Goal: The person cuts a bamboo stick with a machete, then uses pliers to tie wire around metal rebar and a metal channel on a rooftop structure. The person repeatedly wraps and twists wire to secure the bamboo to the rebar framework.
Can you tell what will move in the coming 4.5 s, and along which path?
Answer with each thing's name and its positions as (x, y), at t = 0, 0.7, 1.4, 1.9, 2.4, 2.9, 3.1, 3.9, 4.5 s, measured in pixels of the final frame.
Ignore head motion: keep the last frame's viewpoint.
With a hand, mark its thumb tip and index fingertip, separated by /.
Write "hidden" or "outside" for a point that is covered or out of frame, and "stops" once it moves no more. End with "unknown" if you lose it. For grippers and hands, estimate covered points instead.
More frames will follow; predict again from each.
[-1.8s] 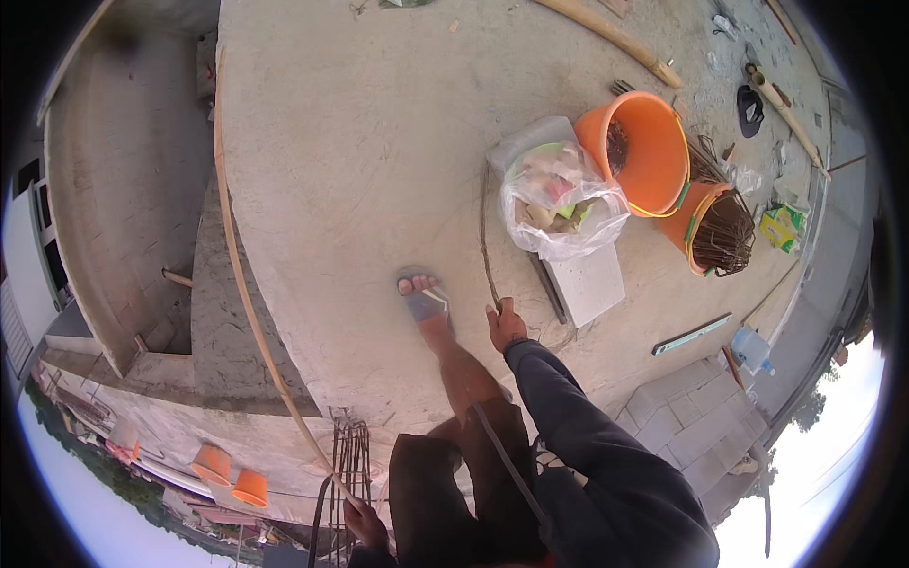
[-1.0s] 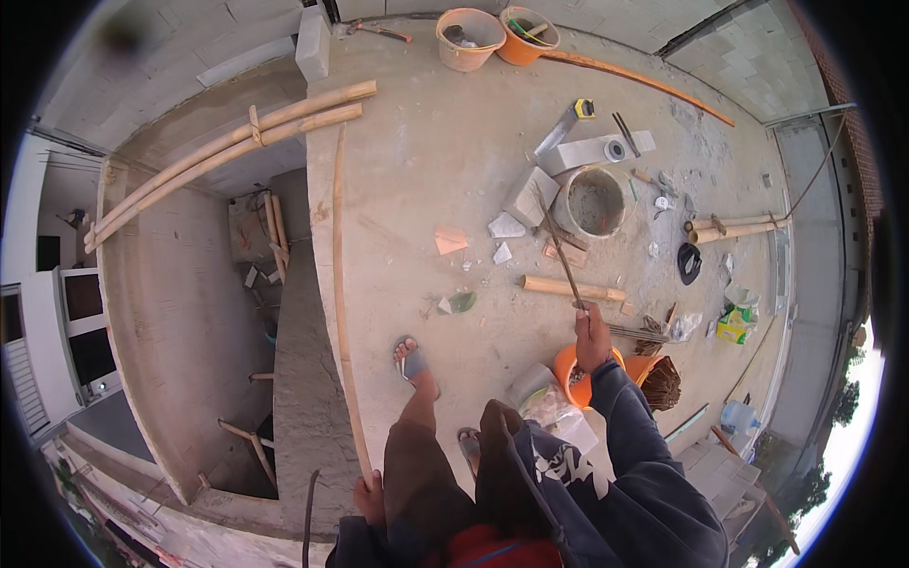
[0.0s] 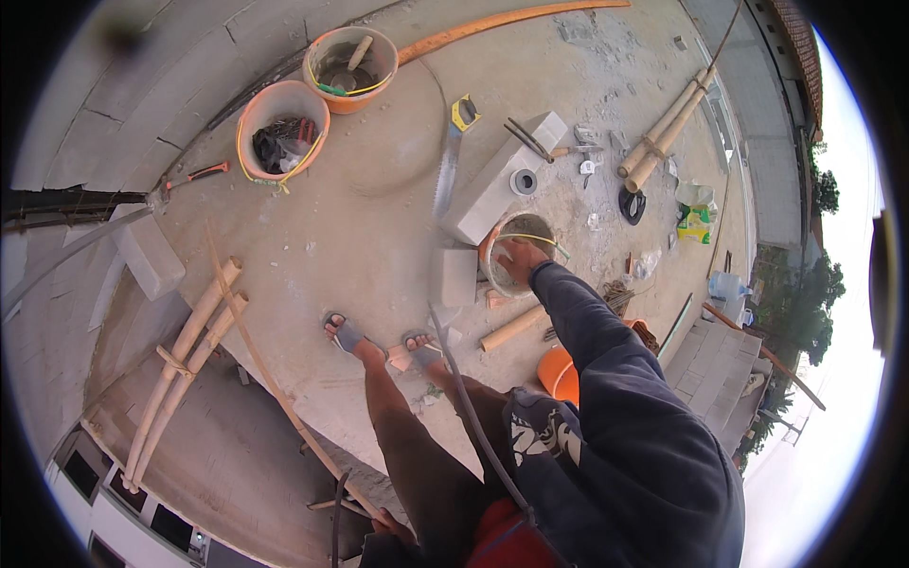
long bamboo strip: (277, 390) (217, 314) (370, 121) (289, 189) (293, 346) (336, 314) (344, 308) (331, 332) (316, 304)
machete with wooden handle: (575, 151) (575, 151) (575, 151) (599, 156) (435, 128) (259, 216) (275, 215) (253, 213) (254, 218)
left hand: (382, 508)/(388, 519) (300, 374)/(299, 393) (455, 146)/(448, 159) (415, 197)/(409, 215) (384, 451)/(393, 466) (376, 395)/(386, 404) (382, 382)/(386, 387) (354, 362)/(351, 364) (357, 355)/(352, 357)
right hand: (499, 256)/(502, 241) (525, 214)/(528, 218) (561, 178)/(562, 178) (605, 171)/(609, 176) (469, 174)/(477, 172) (292, 220)/(291, 205) (306, 214)/(300, 202) (276, 218)/(280, 211) (281, 216)/(282, 205)

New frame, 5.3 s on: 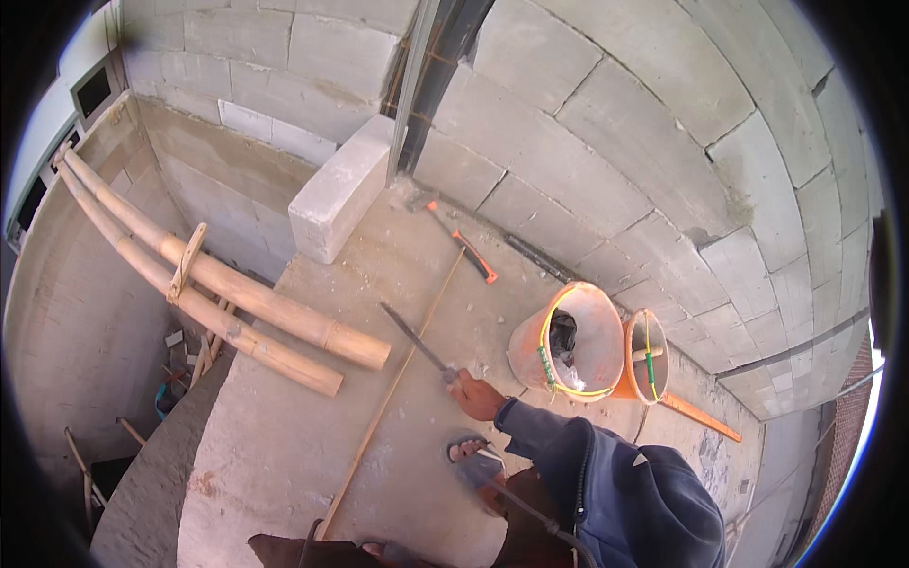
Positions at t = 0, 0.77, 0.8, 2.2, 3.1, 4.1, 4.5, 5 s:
long bamboo strip: (366, 440) (381, 406) (380, 405) (380, 405) (382, 408) (383, 406) (387, 407) (392, 403)
machete with wooden handle: (426, 351) (426, 339) (425, 338) (425, 338) (426, 340) (439, 331) (440, 346) (436, 339)
left hand: (304, 512)/(297, 503) (309, 437)/(298, 426) (308, 437)/(297, 425) (370, 423)/(367, 423) (377, 419)/(372, 420) (383, 420)/(372, 410) (386, 419)/(377, 422) (391, 411)/(382, 414)
right hand: (452, 388)/(461, 378) (449, 381)/(460, 370) (448, 380)/(459, 369) (458, 383)/(464, 372) (455, 376)/(463, 374) (464, 389)/(468, 373) (472, 389)/(479, 367) (467, 380)/(473, 361)

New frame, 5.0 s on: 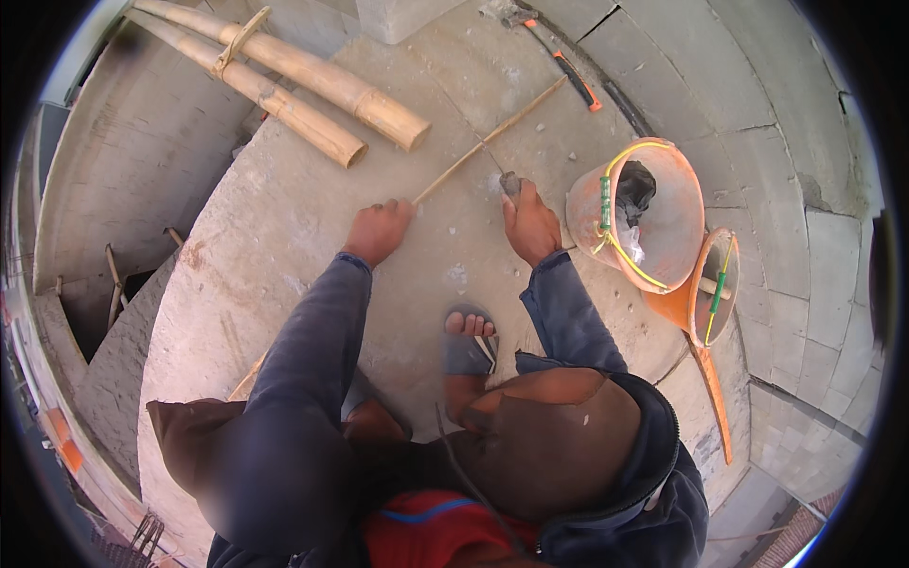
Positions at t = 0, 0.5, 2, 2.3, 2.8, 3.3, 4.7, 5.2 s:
machete with wooden handle: (489, 148) (483, 134) (488, 146) (500, 144) (572, 173) (565, 149) (490, 139) (502, 136)
right hand: (507, 202)/(522, 185) (497, 192)/(513, 181) (509, 197)/(522, 192) (493, 205)/(497, 213) (519, 171)/(523, 183) (505, 172)/(512, 182) (512, 199)/(527, 178) (518, 204)/(535, 188)

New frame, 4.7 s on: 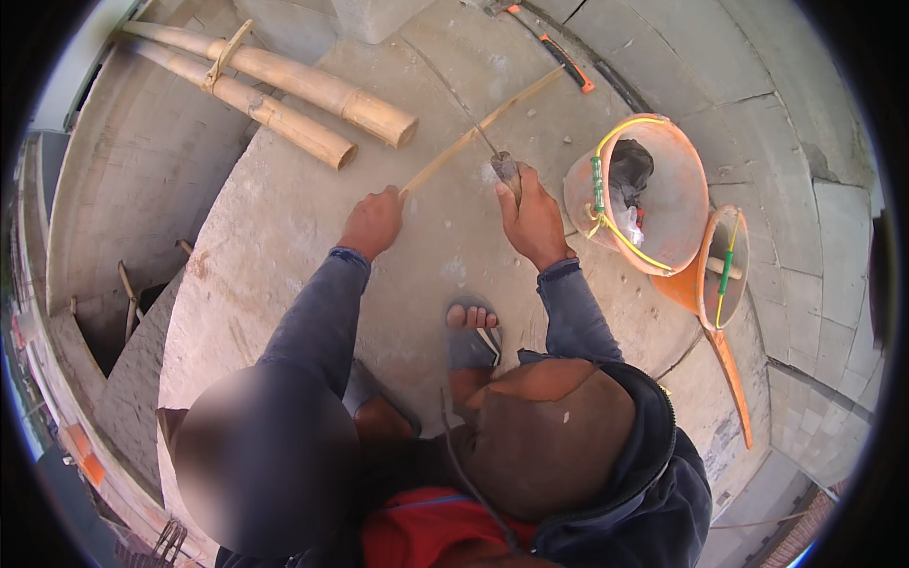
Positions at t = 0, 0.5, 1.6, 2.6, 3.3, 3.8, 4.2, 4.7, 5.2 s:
long bamboo strip: (406, 190) (394, 202) (397, 215) (433, 251) (368, 271) (347, 269) (345, 269) (331, 294) (325, 300)
machete with wooden handle: (479, 129) (490, 125) (549, 187) stops
short bamboo piece: hidden hidden hidden hidden hidden hidden hidden (385, 272) (417, 216)
left hand: (402, 195)/(391, 204) (400, 205)/(385, 215) (379, 238)/(353, 245) (400, 266)/(381, 270) (391, 189)/(379, 183) (395, 189)/(382, 182) (396, 188)/(384, 181) (396, 191)/(381, 182) (404, 198)/(388, 184)
right hand: (503, 188)/(518, 166) (510, 193)/(527, 175) (512, 120)/(502, 121) (558, 100)/(539, 103) (518, 102)/(504, 123) (498, 114)/(487, 139) (454, 152)/(450, 169) (366, 279)/(374, 268) (388, 201)/(398, 212)

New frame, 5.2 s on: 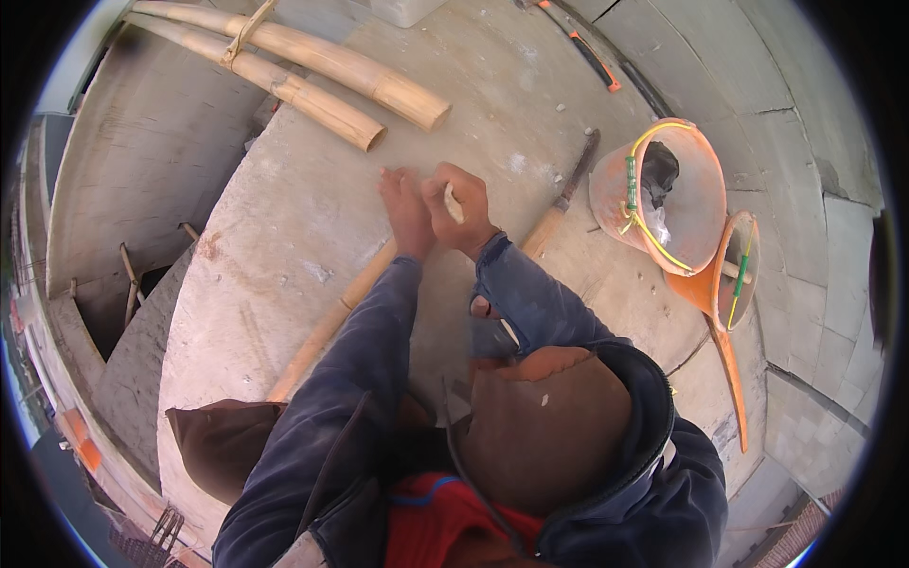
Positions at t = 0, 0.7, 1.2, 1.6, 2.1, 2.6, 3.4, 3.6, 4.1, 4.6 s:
long bamboo strip: (362, 284) (416, 230) (460, 219) (467, 250) (491, 256) (467, 231) stops
machete with wooden handle: (568, 189) (568, 189) (568, 189) (568, 189) (568, 189) (568, 189) (576, 219) (535, 251) (536, 212) (535, 226)
short bamboo piece: (453, 203) (426, 254) (545, 128) (463, 154) (483, 139) (503, 122) (525, 122) (528, 135) (587, 114) (547, 138)
left hand: (431, 185)/(414, 170) (448, 199)/(445, 192) (437, 193)/(419, 203) (451, 246)/(430, 250) (450, 257)/(429, 267) (495, 155)/(459, 90) (574, 81)/(541, 89) (595, 100)/(568, 95) (602, 130)/(574, 117) (578, 112)/(562, 106)
right hand: (425, 186)/(433, 198) (390, 247)/(418, 233) (568, 83)/(548, 103) (472, 85)/(466, 97) (483, 69)/(489, 78) (481, 129)/(500, 106) (567, 270)/(570, 258) (555, 306)/(566, 287) (549, 262)/(563, 247) (554, 268)/(567, 254)

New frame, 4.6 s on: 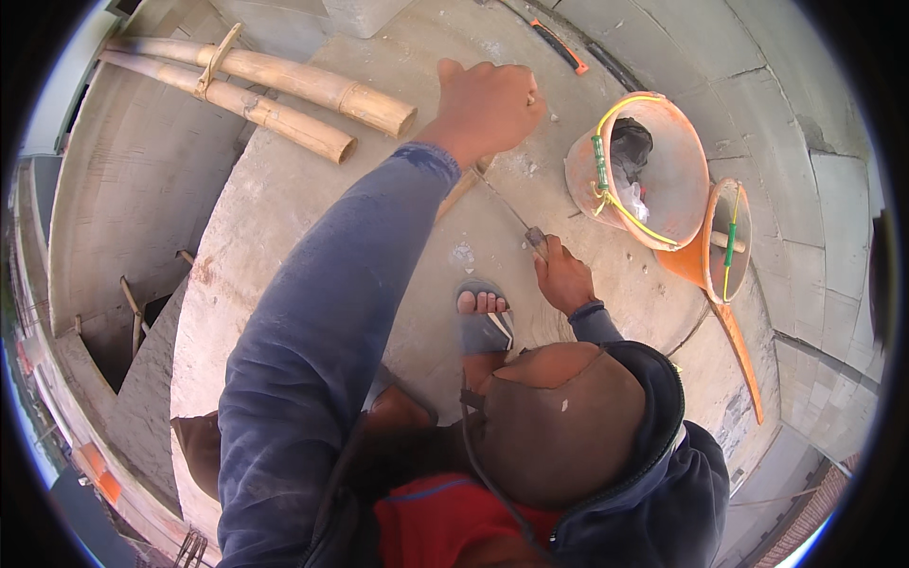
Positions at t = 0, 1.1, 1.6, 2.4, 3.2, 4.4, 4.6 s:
machete with wooden handle: (517, 217) (591, 238) stops
bundle of thin tie wire: (690, 341) (690, 341) (690, 341) (651, 351) (630, 331) (628, 273) (633, 277)
short bamboo piece: (508, 128) (343, 210) (319, 175) (446, 230) (538, 252) (503, 219) (499, 222)
left hand: (536, 97)/(521, 93) (327, 159)/(336, 170) (324, 98)/(323, 140) (474, 251)/(457, 257) (578, 254)/(576, 257) (503, 127)/(508, 136) (501, 132)/(514, 139)
right hand: (539, 257)/(552, 242) (595, 364)/(602, 354) (588, 355)/(602, 339) (557, 253)/(554, 236) (666, 115)/(664, 115) (644, 309)/(635, 314) (763, 326)/(741, 339)

